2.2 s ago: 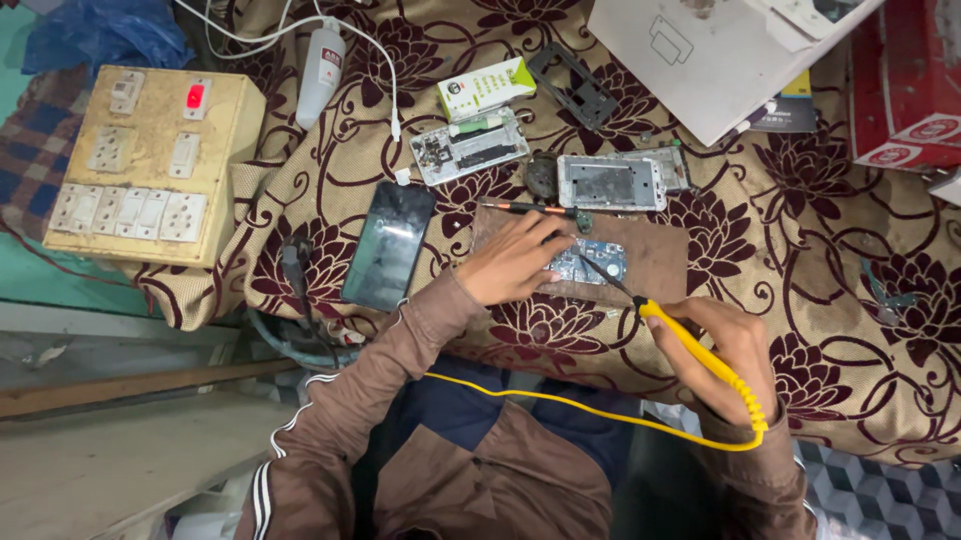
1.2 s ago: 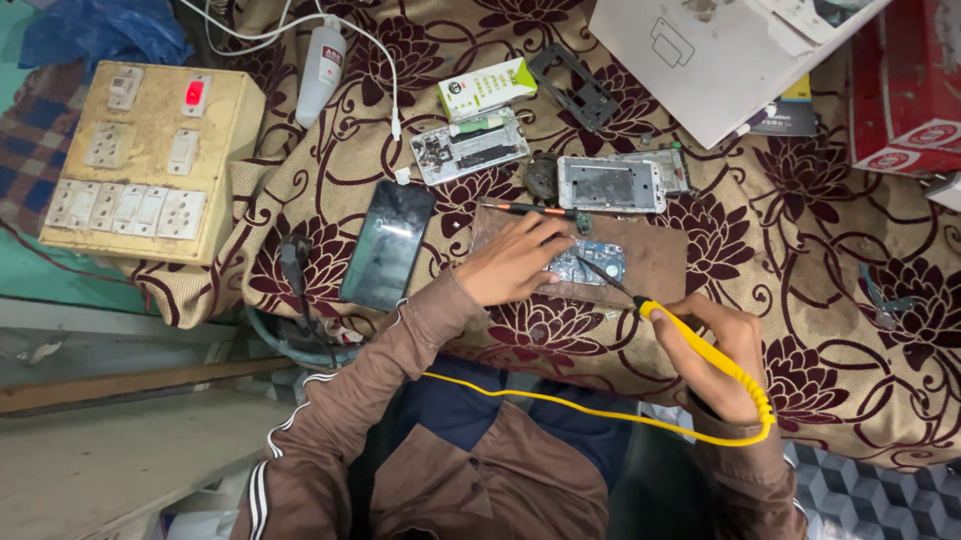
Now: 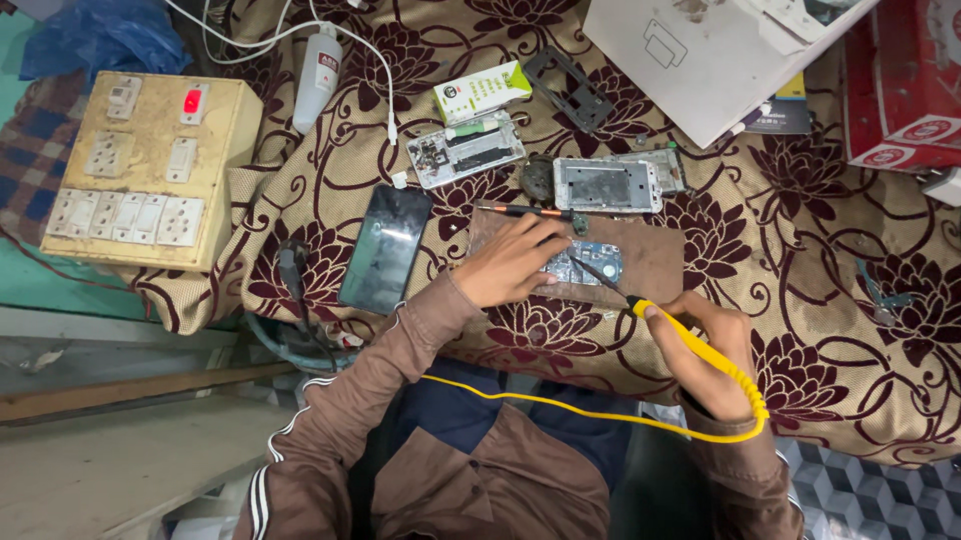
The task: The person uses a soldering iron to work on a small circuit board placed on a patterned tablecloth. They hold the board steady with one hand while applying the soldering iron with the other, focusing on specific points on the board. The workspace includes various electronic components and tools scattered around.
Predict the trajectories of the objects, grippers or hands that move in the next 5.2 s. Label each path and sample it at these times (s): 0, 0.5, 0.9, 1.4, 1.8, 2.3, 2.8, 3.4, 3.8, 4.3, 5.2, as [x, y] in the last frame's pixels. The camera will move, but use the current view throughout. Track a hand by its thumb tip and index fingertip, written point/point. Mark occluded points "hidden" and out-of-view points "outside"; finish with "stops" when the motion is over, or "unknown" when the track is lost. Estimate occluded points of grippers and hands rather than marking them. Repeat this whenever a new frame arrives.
right hand: [651, 315]/[657, 318] [648, 314]/[651, 314] [644, 321]/[649, 311] [636, 336]/[648, 315] [637, 335]/[649, 323] [637, 335]/[649, 325] [643, 322]/[650, 326] [648, 335]/[651, 317] [642, 341]/[647, 323] [649, 314]/[658, 328] [657, 335]/[666, 321]

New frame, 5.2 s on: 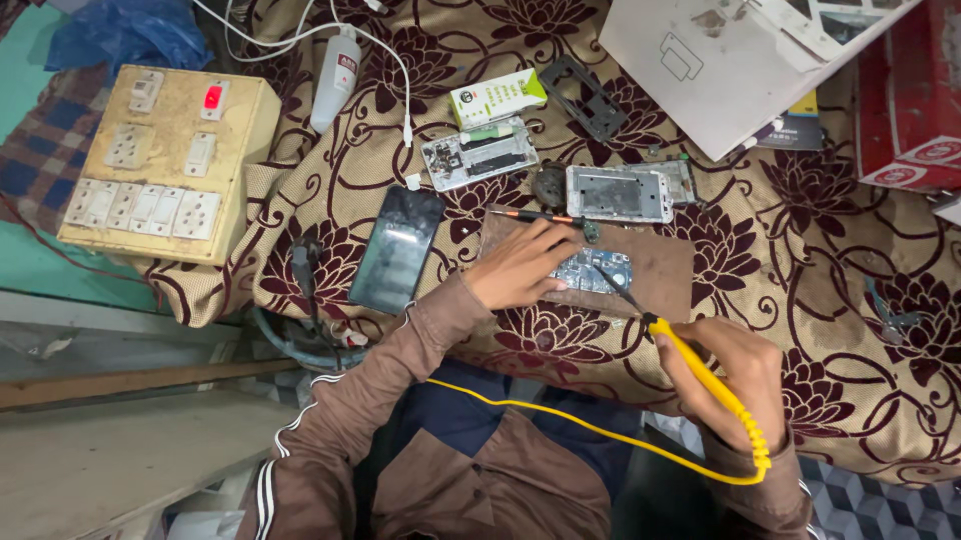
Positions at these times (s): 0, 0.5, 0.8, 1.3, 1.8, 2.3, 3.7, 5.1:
yellow soldering iron: [677, 345] [659, 345] [658, 345] [667, 334] [665, 332] [651, 332] [642, 339] [644, 336]
left hand: [560, 290]/[581, 246] [558, 291]/[580, 248] [558, 291]/[580, 247] [556, 291]/[578, 248] [555, 290]/[576, 248] [558, 290]/[582, 233] [562, 291]/[585, 219] [561, 290]/[586, 221]
right hand: [663, 344]/[673, 331] [645, 346]/[656, 330] [642, 343]/[653, 332] [656, 327]/[661, 337] [653, 329]/[658, 332] [640, 331]/[646, 325] [631, 339]/[636, 321] [634, 335]/[641, 328]

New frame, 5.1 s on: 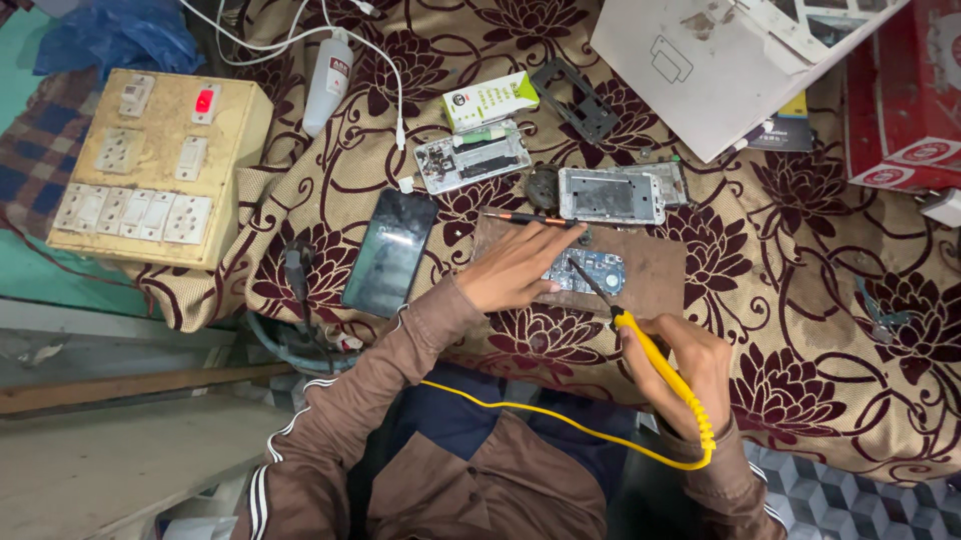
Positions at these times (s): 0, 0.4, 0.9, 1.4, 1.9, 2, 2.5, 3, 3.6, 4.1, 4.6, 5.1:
yellow soldering iron: [638, 337] [638, 339] [631, 339] [628, 342] stops
right hand: [628, 336]/[635, 329] [626, 335]/[635, 326] [621, 337]/[632, 328] [616, 339]/[625, 330] [612, 348]/[621, 337] [612, 348]/[621, 338] [611, 343]/[620, 333] stops

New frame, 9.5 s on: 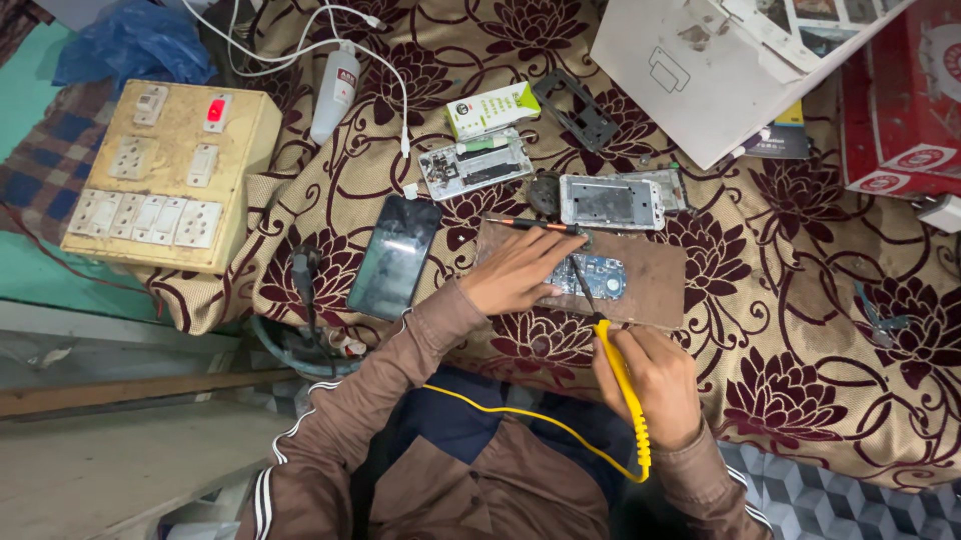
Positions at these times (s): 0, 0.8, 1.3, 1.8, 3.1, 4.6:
right hand: [600, 346]/[609, 333] [597, 357]/[605, 345] stops

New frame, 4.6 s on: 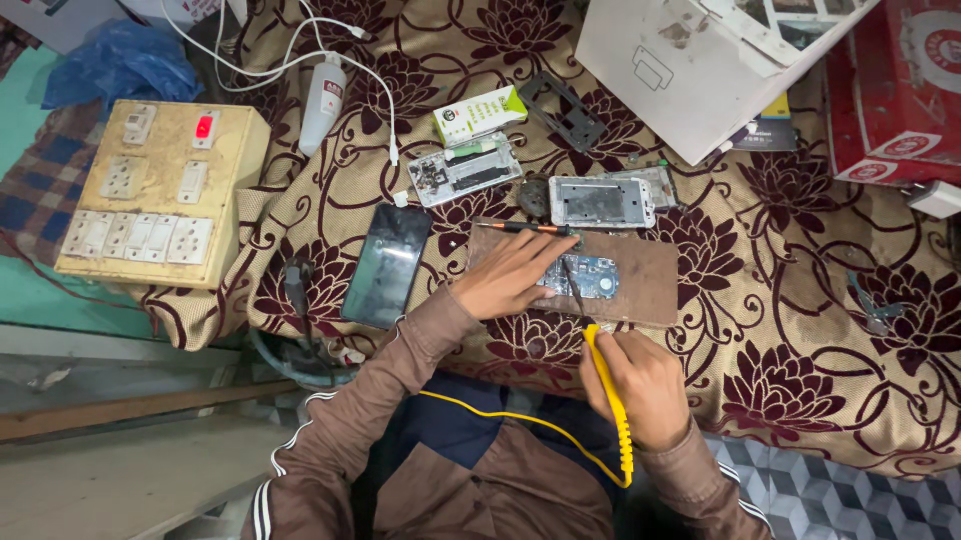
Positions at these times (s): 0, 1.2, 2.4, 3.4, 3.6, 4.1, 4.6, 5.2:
yellow soldering iron: [599, 357] [601, 357] [622, 346] [649, 331] [678, 328] [658, 330] [659, 331] [667, 328]
right hand: [586, 352]/[598, 348] [589, 352]/[599, 344] [608, 338]/[622, 338] [643, 320]/[647, 322] [668, 317]/[674, 315] [650, 321]/[653, 318] [653, 317]/[654, 324] [659, 316]/[660, 325]

